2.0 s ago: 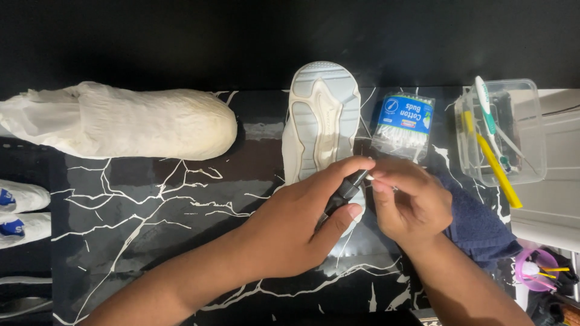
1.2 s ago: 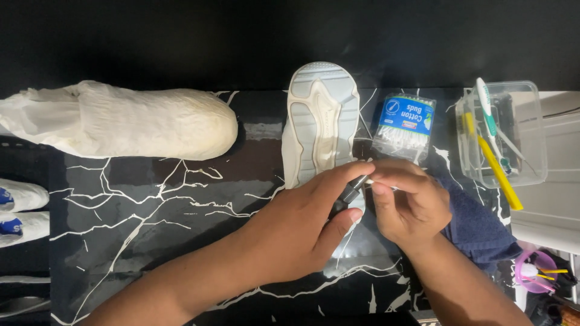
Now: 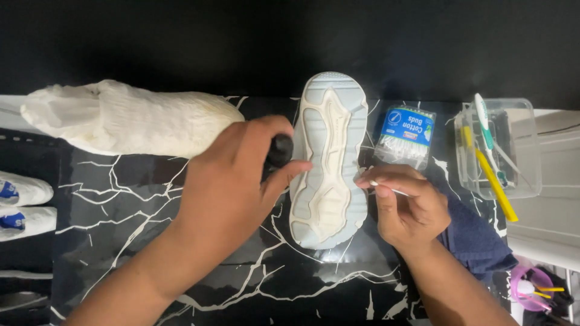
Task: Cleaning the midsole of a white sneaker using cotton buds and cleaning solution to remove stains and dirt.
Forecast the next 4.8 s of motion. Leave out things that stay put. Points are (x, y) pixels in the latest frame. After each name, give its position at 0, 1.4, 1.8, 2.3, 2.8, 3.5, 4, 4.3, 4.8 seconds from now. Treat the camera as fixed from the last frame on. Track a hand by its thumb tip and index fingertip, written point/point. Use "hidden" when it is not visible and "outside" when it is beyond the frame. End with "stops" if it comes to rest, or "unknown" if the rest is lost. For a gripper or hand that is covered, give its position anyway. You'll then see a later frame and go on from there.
small black bottle: (278, 152) (246, 173) stops
white cotton bud: (388, 187) (386, 174) (360, 147) (354, 149) (355, 151) (354, 151) (364, 162) (377, 148) (373, 128)
left hand: (310, 167)/(282, 136) (340, 223)/(338, 199) stops
right hand: (382, 184)/(378, 181) (377, 173)/(381, 169) (348, 153)/(351, 150) (346, 154)/(348, 148) (347, 152)/(356, 149) (346, 154)/(351, 149) (347, 154)/(353, 151) (360, 138)/(365, 140) (372, 123)/(365, 121)

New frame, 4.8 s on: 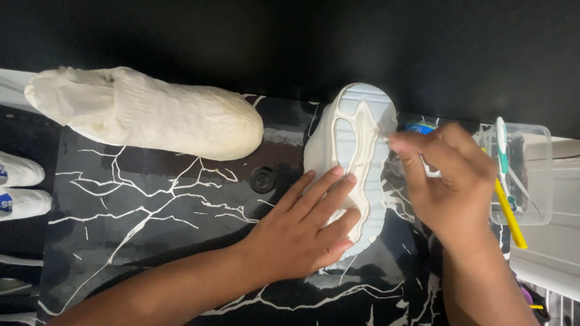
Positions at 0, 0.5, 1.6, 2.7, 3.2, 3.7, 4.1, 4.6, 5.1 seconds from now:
white cotton bud: (401, 146) (382, 169) (404, 163) (410, 166) (384, 166) (393, 190) (392, 188) (391, 186) (390, 183)
left hand: (352, 240)/(351, 213) (351, 239)/(350, 212) (351, 239)/(350, 213) (353, 239)/(350, 213) (352, 240)/(351, 212) (350, 239)/(352, 213) (356, 240)/(343, 212) (355, 238)/(334, 217) (354, 241)/(342, 209)
right hand: (399, 140)/(393, 138) (370, 165)/(373, 163) (390, 165)/(392, 163) (388, 159)/(389, 158) (376, 159)/(382, 160) (371, 189)/(371, 186) (367, 154)/(374, 158) (363, 196)/(363, 198) (384, 193)/(383, 183)

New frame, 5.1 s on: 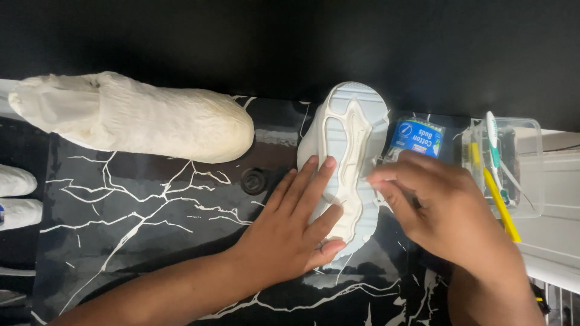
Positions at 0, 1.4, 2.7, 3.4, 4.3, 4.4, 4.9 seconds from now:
white cotton bud: (381, 181) (364, 197) (393, 168) hidden (403, 154) (402, 153) (397, 158)
left hand: (348, 240)/(334, 209) (345, 238)/(339, 199) (346, 240)/(341, 189) (347, 238)/(345, 188) (343, 241)/(346, 196) stops
right hand: (375, 192)/(374, 181) (355, 192)/(355, 190) (385, 172)/(382, 168) (355, 195)/(352, 193) (387, 160)/(383, 150) (389, 158)/(387, 155) (391, 164)/(387, 164)

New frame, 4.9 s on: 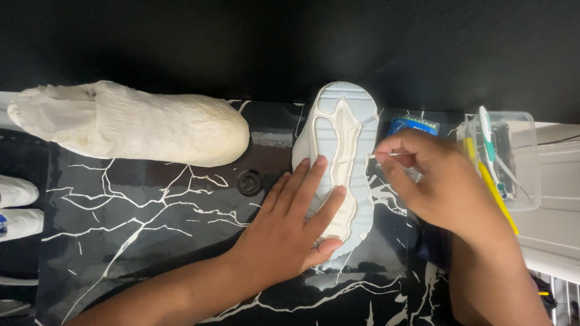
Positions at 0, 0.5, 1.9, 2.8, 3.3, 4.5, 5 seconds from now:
white cotton bud: (390, 155) (388, 165) (387, 157) (387, 190) (405, 193) (366, 205) (348, 212)
left hand: (340, 241)/(341, 194) (340, 240)/(340, 194) (342, 239)/(342, 194) (340, 237)/(341, 193) (341, 237)/(342, 192) (326, 224)/(337, 186) (337, 226)/(332, 206)
right hand: (384, 161)/(381, 161) (381, 171)/(377, 171) (378, 159)/(381, 160) (386, 200)/(385, 204) (405, 208)/(398, 201) (363, 207)/(360, 205) (346, 214)/(345, 207)

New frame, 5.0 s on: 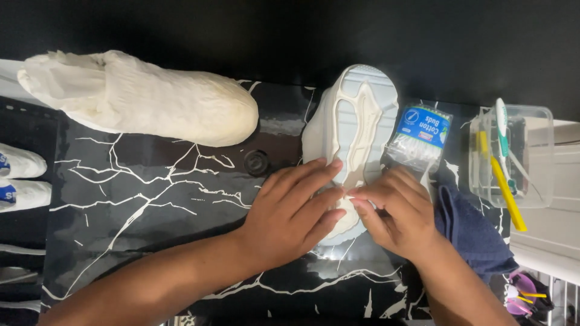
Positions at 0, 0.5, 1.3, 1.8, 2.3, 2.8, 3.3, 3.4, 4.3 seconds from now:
white cotton bud: (355, 197) (350, 202) (414, 169) (392, 160) (389, 150) (389, 175) (398, 190) (395, 189) (384, 191)
left hand: (343, 211)/(339, 191) (337, 197)/(337, 198) (345, 207)/(350, 188) (334, 209)/(353, 186) (334, 212)/(354, 186) (335, 210)/(353, 185) (333, 209)/(353, 185) (333, 208)/(351, 184) (303, 174)/(299, 137)
right hand: (353, 200)/(352, 193) (349, 199)/(347, 197) (420, 168)/(414, 170) (394, 161)/(394, 156) (391, 151)/(392, 146) (392, 183)/(389, 177) (395, 200)/(395, 198) (395, 194)/(389, 191) (383, 187)/(378, 188)

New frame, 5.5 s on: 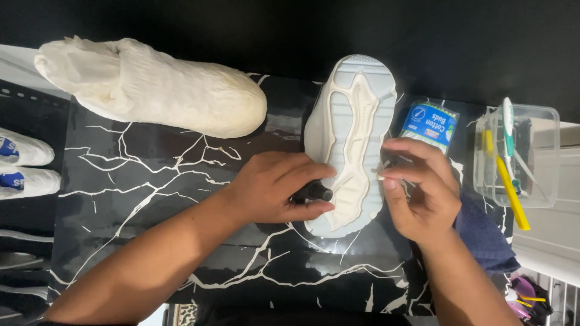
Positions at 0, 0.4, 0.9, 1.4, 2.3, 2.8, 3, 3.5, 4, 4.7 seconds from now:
small black bottle: (310, 192) (311, 192) (314, 177) (342, 203) (339, 209) (342, 210) (340, 210) (309, 182) (275, 143) (280, 132)
white cotton bud: (388, 178) (376, 191) (374, 191) (378, 194) (374, 194) (375, 193) (375, 194) (378, 193) (379, 193) (395, 187)
left hand: (332, 206)/(334, 171) (333, 205)/(335, 169) (324, 198)/(325, 145) (346, 214)/(372, 178) (354, 218)/(372, 178) (355, 219)/(371, 180) (354, 218)/(369, 186) (331, 195)/(338, 144) (303, 149)/(282, 111) (358, 223)/(365, 169)
right hand: (389, 172)/(385, 172) (375, 184)/(369, 185) (373, 185)/(366, 184) (377, 197)/(373, 189) (372, 195)/(373, 189) (377, 198)/(371, 188) (374, 198)/(370, 189) (377, 195)/(373, 187) (379, 194)/(374, 187) (386, 186)/(387, 177)

